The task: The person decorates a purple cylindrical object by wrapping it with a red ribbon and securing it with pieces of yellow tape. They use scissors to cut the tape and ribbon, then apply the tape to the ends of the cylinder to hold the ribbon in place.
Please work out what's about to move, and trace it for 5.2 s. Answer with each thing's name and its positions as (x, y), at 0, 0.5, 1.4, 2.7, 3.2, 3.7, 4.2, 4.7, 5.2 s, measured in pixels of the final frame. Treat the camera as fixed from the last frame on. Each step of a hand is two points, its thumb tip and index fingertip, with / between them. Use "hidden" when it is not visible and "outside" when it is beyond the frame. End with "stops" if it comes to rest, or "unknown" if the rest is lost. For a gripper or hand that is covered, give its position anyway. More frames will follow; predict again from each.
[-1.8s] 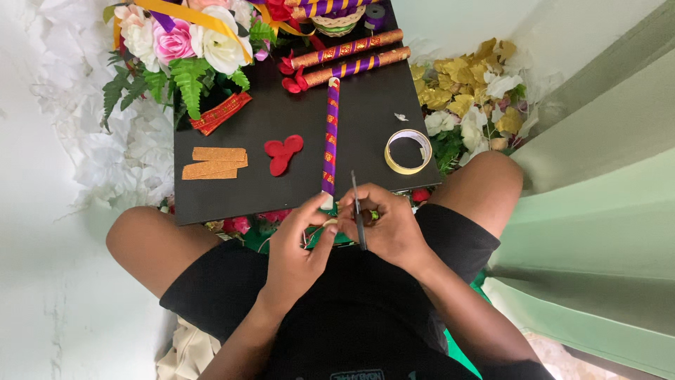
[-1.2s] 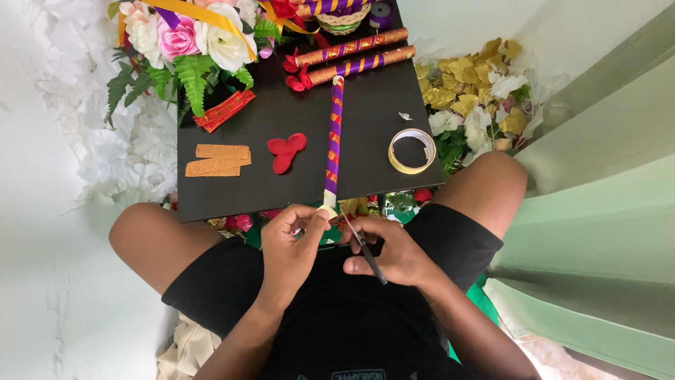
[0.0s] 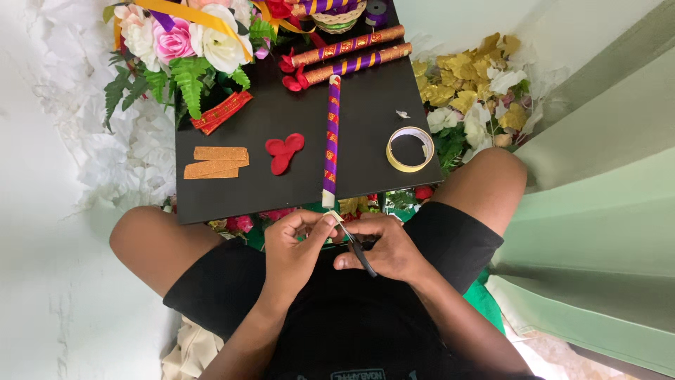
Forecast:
black-handled scissors: (354, 245) (353, 242) (358, 262) (405, 146) stops
small piece of yellow tape: (331, 216) (325, 215) (332, 233) (330, 215) (320, 207) (323, 204) (347, 228) (343, 236) (343, 237)
small piece of yellow tape: hidden (336, 213) (328, 198) (330, 183) (357, 188) stops
left hand: (337, 215)/(338, 219) (331, 214)/(330, 216) (324, 229)/(328, 200) (323, 213)/(317, 186) (319, 212)/(306, 181) (321, 208)/(308, 181) (230, 112)/(232, 103) (229, 108)/(231, 104) (236, 108)/(236, 107)
right hand: (328, 268)/(331, 240) (332, 263)/(334, 233) (346, 298)/(344, 249) (337, 186)/(332, 188) (362, 189)/(377, 192) (329, 205)/(328, 204) (352, 230)/(351, 226) (347, 235)/(348, 232) (347, 237)/(347, 234)

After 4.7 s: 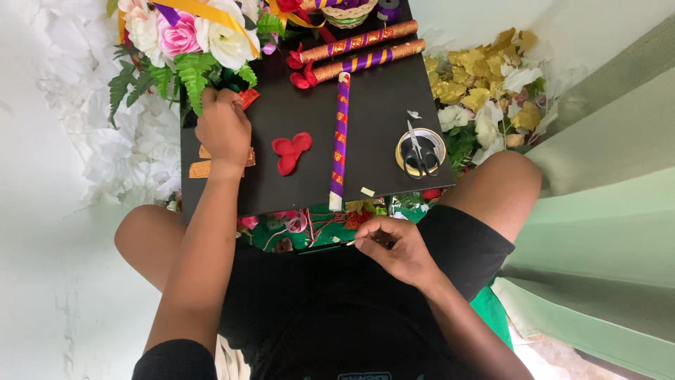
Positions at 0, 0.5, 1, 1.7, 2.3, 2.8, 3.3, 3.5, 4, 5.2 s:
purple tube with red and gold spiral: (341, 141) (341, 141) (341, 141) (341, 141) (341, 141) (341, 141) (335, 146) (334, 147) (350, 214) (347, 245)
red ribbon strip with gold print: hidden (245, 99) (321, 167) (337, 187) (347, 183) (378, 187) (420, 196) (430, 192) (386, 175) (392, 181)
small piece of yellow tape: (351, 243) (351, 245) (357, 193) (345, 181) (346, 168) (387, 167) (432, 172) (441, 163) (371, 169) (353, 179)
left hand: (235, 106)/(237, 102) (242, 107)/(243, 106) (332, 173)/(330, 157) (348, 196)/(349, 183) (343, 170)/(349, 174) (376, 156)/(371, 138) (354, 97)/(336, 85) (359, 95)/(346, 76) (368, 179)/(368, 126) (357, 186)/(372, 163)
right hand: (355, 241)/(356, 239) (355, 244)/(355, 241) (362, 191)/(364, 192) (353, 177)/(352, 174) (343, 197)/(356, 174) (383, 184)/(389, 178) (428, 185)/(430, 184) (439, 176)/(433, 176) (389, 178)/(392, 166) (375, 188)/(372, 176)

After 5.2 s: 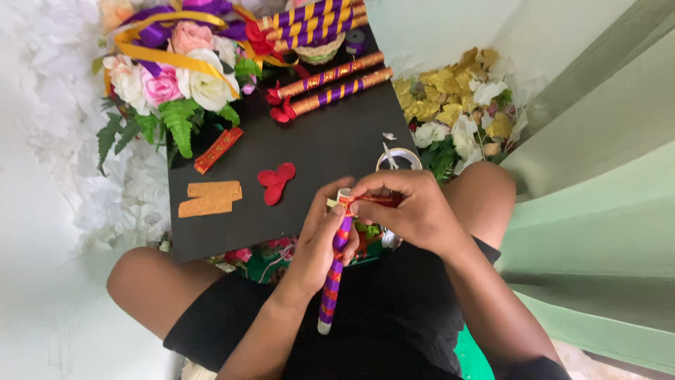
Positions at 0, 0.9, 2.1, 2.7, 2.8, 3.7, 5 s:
red ribbon strip with gold print: (369, 201) (365, 208) (356, 204) (356, 202) (355, 202) (335, 214) (328, 230)
left hand: (338, 208)/(351, 185) (330, 208)/(338, 206) (340, 230)/(325, 202) (334, 231)/(311, 193) (334, 228)/(323, 197) (335, 235)/(328, 200) (327, 240)/(329, 223)
right hand: (355, 209)/(350, 197) (348, 216)/(344, 204) (337, 218)/(346, 204) (338, 214)/(340, 205) (335, 212)/(338, 204) (332, 212)/(334, 200) (332, 226)/(339, 220)

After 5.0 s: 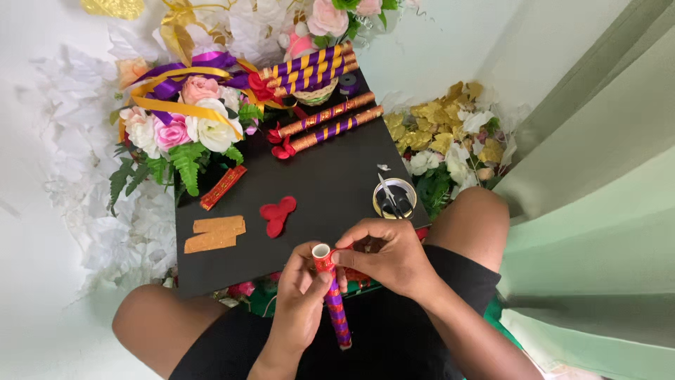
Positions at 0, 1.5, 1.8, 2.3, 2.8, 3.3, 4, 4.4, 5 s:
purple tube with red and gold spiral: (333, 299) (338, 296) (341, 297) (337, 296) (306, 289) (305, 294) (308, 293) stops
red ribbon strip with gold print: (328, 262) (331, 251) (333, 252) (324, 245) (279, 218) (278, 222) (285, 225) (286, 226) (291, 227)
left hand: (328, 271)/(328, 254) (331, 264)/(333, 242) (313, 261)/(334, 248) (327, 251)/(334, 247) (271, 224)/(289, 204) (271, 227)/(286, 208) (282, 229)/(292, 213) (284, 230)/(293, 214) (288, 233)/(296, 214)
right hand: (332, 258)/(338, 252) (332, 258)/(329, 231) (340, 250)/(334, 241) (328, 253)/(325, 240) (358, 243)/(345, 241) (362, 248)/(356, 242) (358, 242)/(357, 242) stops

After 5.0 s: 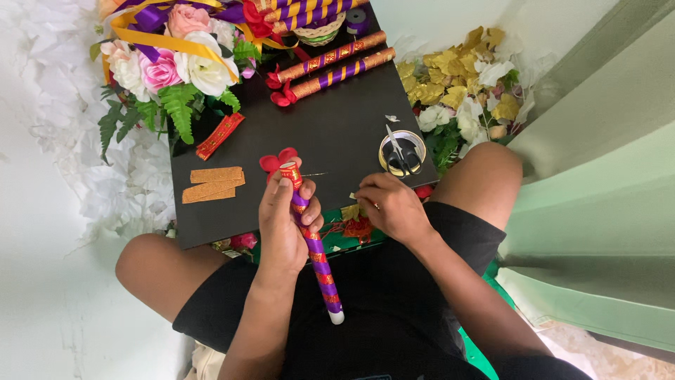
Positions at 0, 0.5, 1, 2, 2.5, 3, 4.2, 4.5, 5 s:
purple tube with red and gold spiral: (314, 245) (314, 244) (316, 246) (312, 237) (315, 238) (316, 220) (315, 253) stops
red ribbon strip with gold print: (291, 175) (291, 175) (297, 177) (310, 189) (315, 192) (316, 192) (328, 212) stops
small piece of yellow tape: (353, 195) (352, 189) (339, 181) (325, 196) (324, 196) hidden hidden hidden hidden
left hand: (288, 181)/(297, 161) (288, 181)/(298, 163) (294, 182)/(303, 164) (310, 196)/(309, 168) (314, 199)/(316, 172) (316, 202)/(313, 169) (327, 217)/(341, 192) (329, 221)/(344, 198) (326, 218)/(343, 198)
right hand: (360, 199)/(358, 197) (360, 185)/(356, 183) (348, 192)/(344, 186) (321, 198)/(323, 185) (325, 197)/(339, 166) (326, 194)/(333, 173) (331, 218)/(331, 208) (334, 223)/(334, 214) (337, 217)/(335, 213)

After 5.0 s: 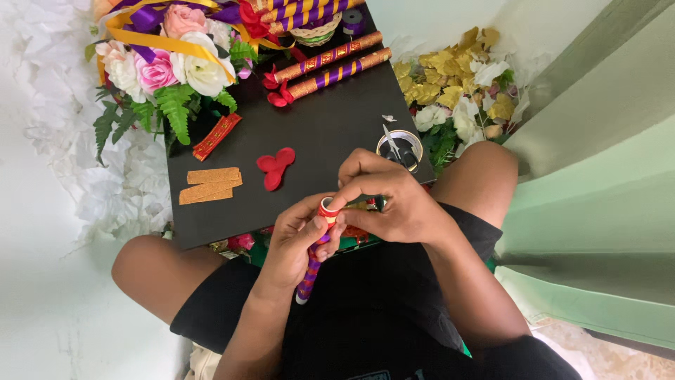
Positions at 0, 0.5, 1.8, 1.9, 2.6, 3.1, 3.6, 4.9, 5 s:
purple tube with red and gold spiral: (316, 253) (312, 252) (258, 153) stops
black-handled scissors: (395, 150) (395, 150) (432, 134) (446, 138) (367, 162) stops
roll of yellow tape: (400, 151) (400, 151) (400, 150) (397, 154) (326, 210) (334, 201) (325, 209) (329, 220) (329, 220)
red ribbon strip with gold print: (328, 213) (328, 211) (307, 114) stops
left hand: (324, 216)/(340, 196) (322, 219)/(337, 206) (371, 162)/(383, 159) (372, 163)/(377, 163) (297, 206)/(311, 179) (363, 252)/(324, 170) (349, 232)/(325, 180) (348, 245)/(338, 193) (348, 244)/(337, 192)
right hand: (335, 215)/(332, 211) (347, 214)/(329, 207) (437, 145)/(443, 123) (448, 152)/(456, 129) (375, 161)/(371, 158) (331, 232)/(326, 174) (343, 195)/(334, 184) (348, 204)/(355, 210) (353, 201)/(357, 206)

